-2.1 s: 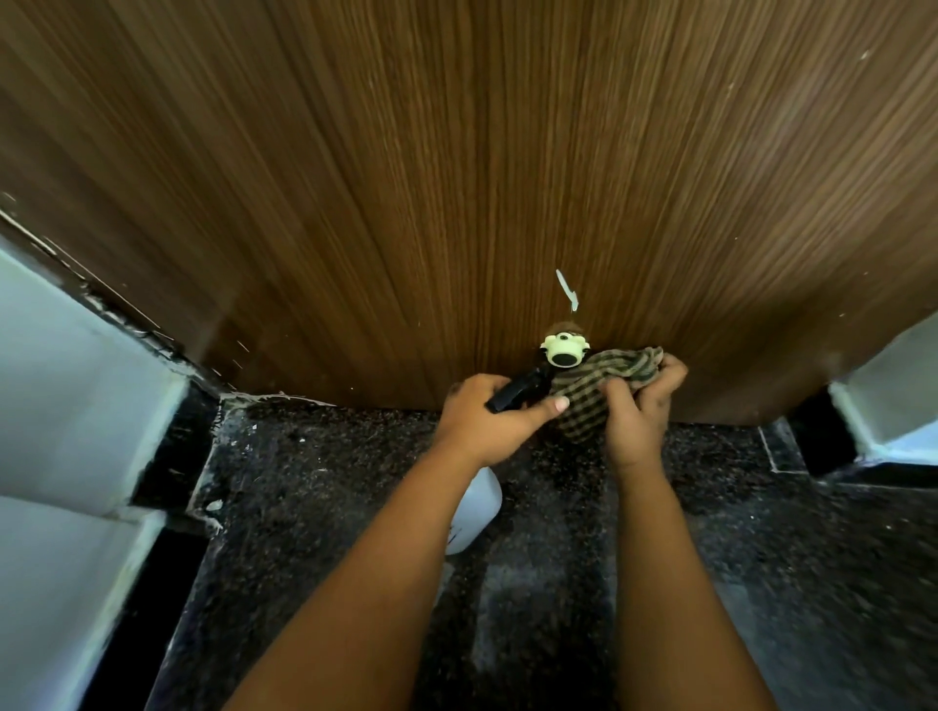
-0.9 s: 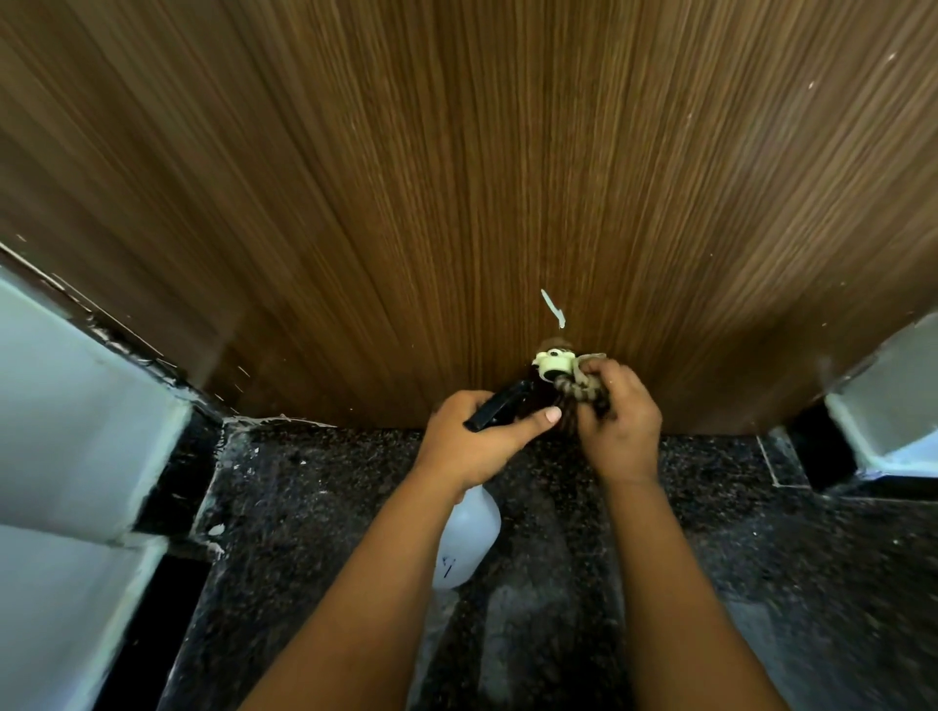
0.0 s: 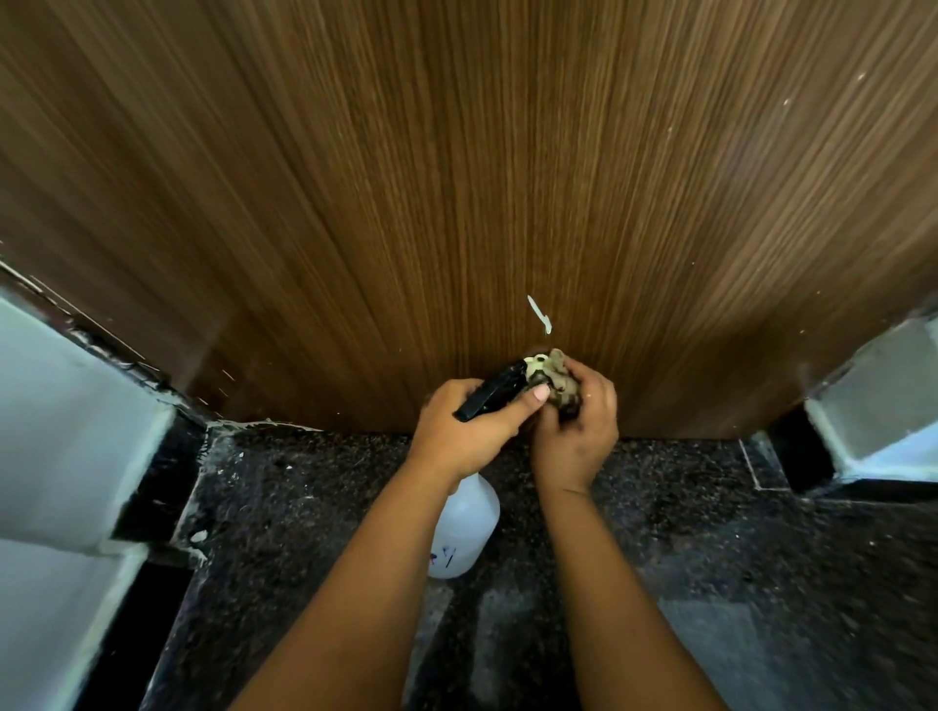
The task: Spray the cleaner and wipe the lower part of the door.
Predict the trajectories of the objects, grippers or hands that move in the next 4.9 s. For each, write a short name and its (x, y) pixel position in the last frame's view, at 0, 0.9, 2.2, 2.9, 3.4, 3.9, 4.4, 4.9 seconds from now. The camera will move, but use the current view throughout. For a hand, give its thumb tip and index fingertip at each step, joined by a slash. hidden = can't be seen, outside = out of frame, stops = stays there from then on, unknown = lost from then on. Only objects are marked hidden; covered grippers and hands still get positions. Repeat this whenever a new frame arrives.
white spray bottle with black trigger: (466, 498) (470, 492) (445, 484) (434, 483) (357, 481) (344, 473) (241, 271) hidden
brown checkered cloth: (558, 381) (540, 376) (537, 394) (512, 385) (439, 370) (439, 360) (509, 156) hidden
left hand: (547, 388)/(523, 417) (553, 375)/(528, 400) (528, 372)/(490, 400) (512, 363)/(493, 382) (408, 363)/(392, 388) (405, 376)/(392, 388) (426, 79)/(378, 161) unknown
right hand: (549, 395)/(567, 362) (555, 373)/(546, 381) (530, 397)/(544, 373) (573, 351)/(526, 347) (414, 371)/(435, 360) (418, 366)/(434, 354) (510, 116)/(546, 151) unknown

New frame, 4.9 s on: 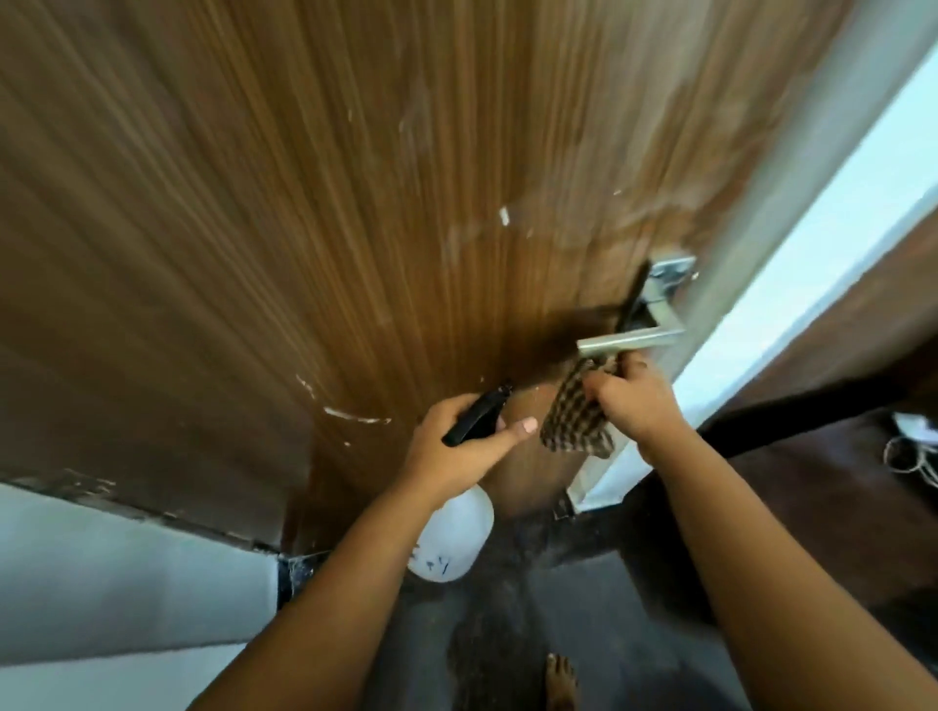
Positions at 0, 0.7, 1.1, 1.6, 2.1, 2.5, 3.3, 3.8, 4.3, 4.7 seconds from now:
white spray bottle with black trigger: (457, 515) (508, 522) (495, 475) (467, 405) (478, 377) (471, 354) (501, 393) (521, 396) (522, 422) (499, 418)
brown checkered cloth: (576, 410) (655, 431) (643, 410) (683, 333) (611, 306) (587, 413) (633, 297) (623, 329) (600, 330) (608, 331)
brown wooden door with metal handle: (381, 235) (444, 203) (417, 180) (410, 126) (421, 122) stops
left hand: (531, 420)/(504, 431) (633, 463)/(587, 465) (614, 399)/(585, 399) (575, 344)/(557, 343) (573, 305)/(554, 319) (562, 272)/(543, 286) (610, 335)/(592, 337) (628, 323)/(612, 323) (616, 332)/(593, 331) (584, 335)/(568, 337)
right hand: (583, 373)/(589, 360) (665, 390)/(676, 356) (657, 365)/(668, 333) (734, 288)/(757, 263) (606, 310)/(617, 301) (578, 357)/(585, 352) (618, 300)/(641, 294) (599, 295)/(594, 308) (596, 291)/(569, 302) (628, 277)/(607, 294)

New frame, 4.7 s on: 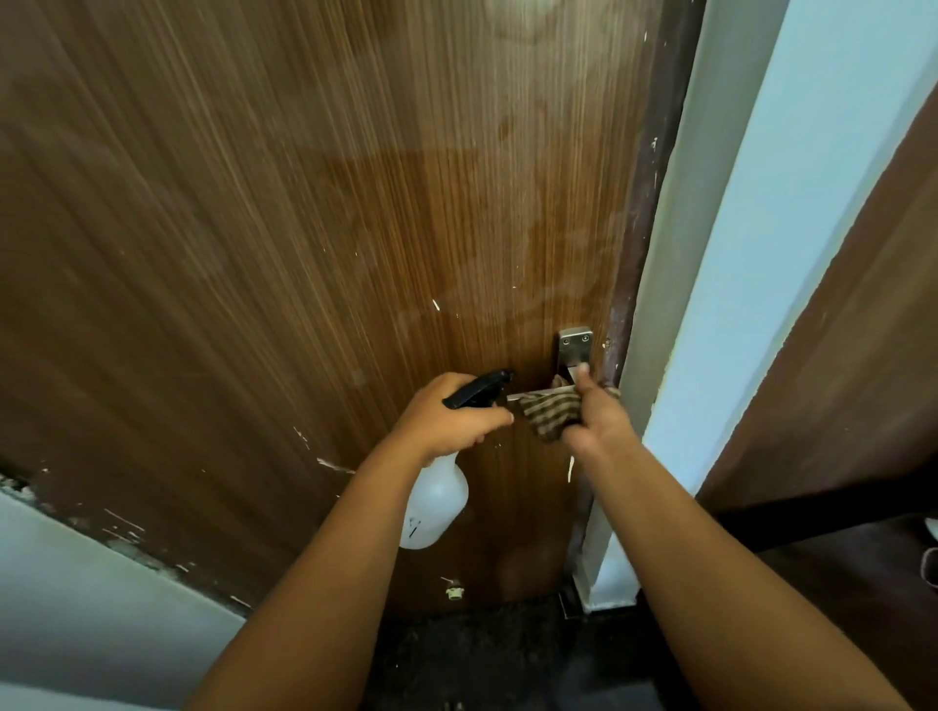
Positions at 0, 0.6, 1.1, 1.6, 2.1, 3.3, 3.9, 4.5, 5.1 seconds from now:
white spray bottle with black trigger: (437, 479) (475, 458) (473, 458) (470, 453) (465, 452) (463, 449) (462, 451) (461, 436) (469, 448)
brown checkered cloth: (553, 410) (583, 391) (584, 337) (572, 338) (573, 360) (590, 442) (598, 345) (599, 355) (598, 371)
left hand: (510, 412)/(501, 413) (561, 383)/(527, 397) (552, 389)/(537, 395) (551, 390)/(544, 395) (549, 392)/(540, 403) (556, 385)/(541, 407) (550, 389)/(544, 404) (549, 366)/(538, 401) (552, 362)/(538, 405)
right hand: (564, 365)/(554, 379) (618, 354)/(625, 354) (572, 337)/(580, 315) (562, 330)/(575, 325) (575, 335)/(587, 325) (592, 394)/(600, 385) (593, 345)/(601, 333) (605, 354)/(604, 337) (603, 359)/(604, 343)

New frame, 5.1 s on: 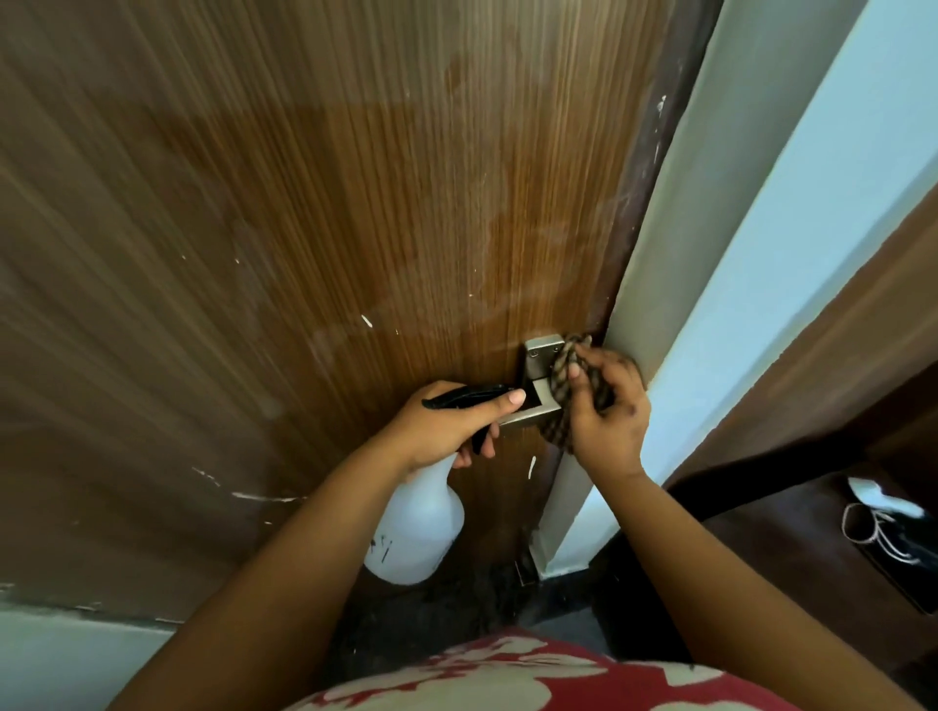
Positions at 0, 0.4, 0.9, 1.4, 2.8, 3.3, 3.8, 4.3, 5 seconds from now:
white spray bottle with black trigger: (421, 501) (432, 506) (434, 505) (436, 508) (403, 488) (347, 491) (329, 504) (336, 494) (332, 496)
brown checkered cloth: (572, 384) (577, 370) (572, 367) (559, 428) (473, 468) (492, 445) (501, 416) (536, 480) (481, 365)
left hand: (522, 391)/(503, 433) (518, 388)/(503, 431) (523, 391)/(506, 431) (521, 391)/(503, 431) (517, 398)/(498, 430) (452, 424)/(429, 427) (437, 447)/(416, 448) (446, 438)/(421, 438) (401, 417)/(389, 427)
right hand: (577, 371)/(578, 351) (582, 355)/(580, 331) (577, 367)/(576, 343) (567, 395)/(562, 377) (500, 414)/(480, 421) (515, 412)/(501, 407) (501, 399)/(533, 406) (578, 451)/(593, 456) (470, 369)/(519, 344)

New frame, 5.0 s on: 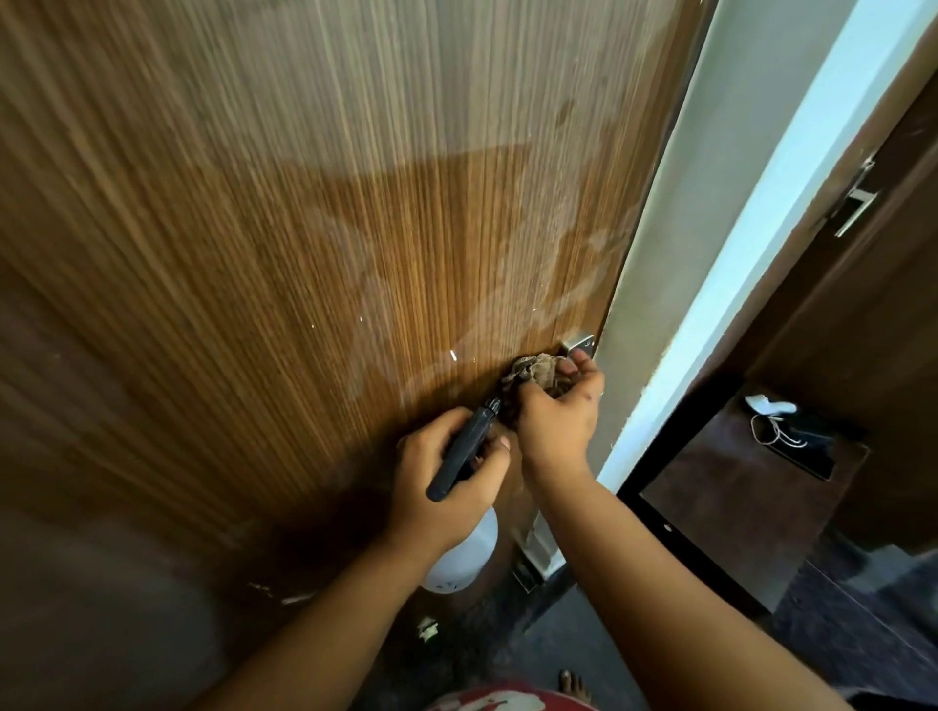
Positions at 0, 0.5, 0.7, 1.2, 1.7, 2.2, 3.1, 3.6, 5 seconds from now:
white spray bottle with black trigger: (465, 541) (471, 528) (468, 527) (447, 526) (453, 519) (445, 521) (429, 541) (420, 516) (420, 554)
brown checkered cloth: (533, 375) (531, 378) (530, 383) (549, 408) (538, 498) (530, 413) (534, 406) (568, 334) (516, 476)
left hand: (505, 440)/(493, 454) (508, 424)/(503, 430) (513, 420)/(505, 424) (517, 413)/(508, 389) (519, 415)/(493, 418) (517, 417)/(497, 421) (527, 424)/(500, 414) (498, 397)/(483, 393) (532, 463)/(504, 473)
right hand: (525, 381)/(563, 346) (517, 390)/(541, 368) (511, 388)/(538, 362) (567, 361)/(553, 357) (524, 502)/(558, 474) (482, 451)/(519, 410) (486, 390)/(508, 394) (547, 317)/(565, 343) (549, 432)/(515, 431)

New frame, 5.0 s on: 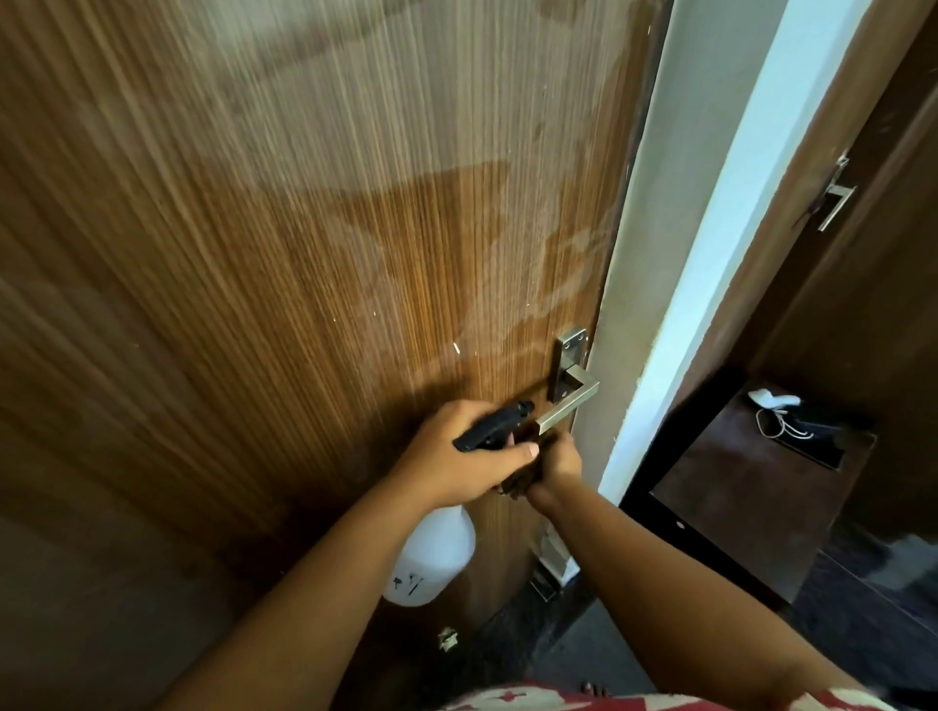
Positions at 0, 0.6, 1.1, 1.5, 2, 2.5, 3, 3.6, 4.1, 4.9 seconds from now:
white spray bottle with black trigger: (435, 531) (455, 531) (484, 504) (483, 497) (531, 497) (553, 517) (560, 518) (531, 528) (509, 523) (480, 533)
brown checkered cloth: (523, 469) (578, 442) (589, 389) (555, 412) (573, 386) (579, 416) (569, 407) (532, 471) (557, 403) (525, 411)
left hand: (533, 444)/(509, 454) (545, 442)/(517, 458) (543, 401)/(521, 418) (532, 391)/(512, 412) (580, 384)/(548, 405) (590, 409)/(576, 418) (593, 412)/(581, 415) (557, 390)/(527, 425) (525, 411)/(513, 431) (513, 435)/(499, 450)
right hand: (552, 425)/(520, 427) (610, 421)/(580, 415) (559, 418)/(558, 384) (533, 466)/(523, 429) (561, 385)/(564, 367) (583, 368)/(552, 387) (572, 381)/(534, 404) (533, 420)/(498, 448) (549, 425)/(546, 389) (519, 432)/(520, 428)

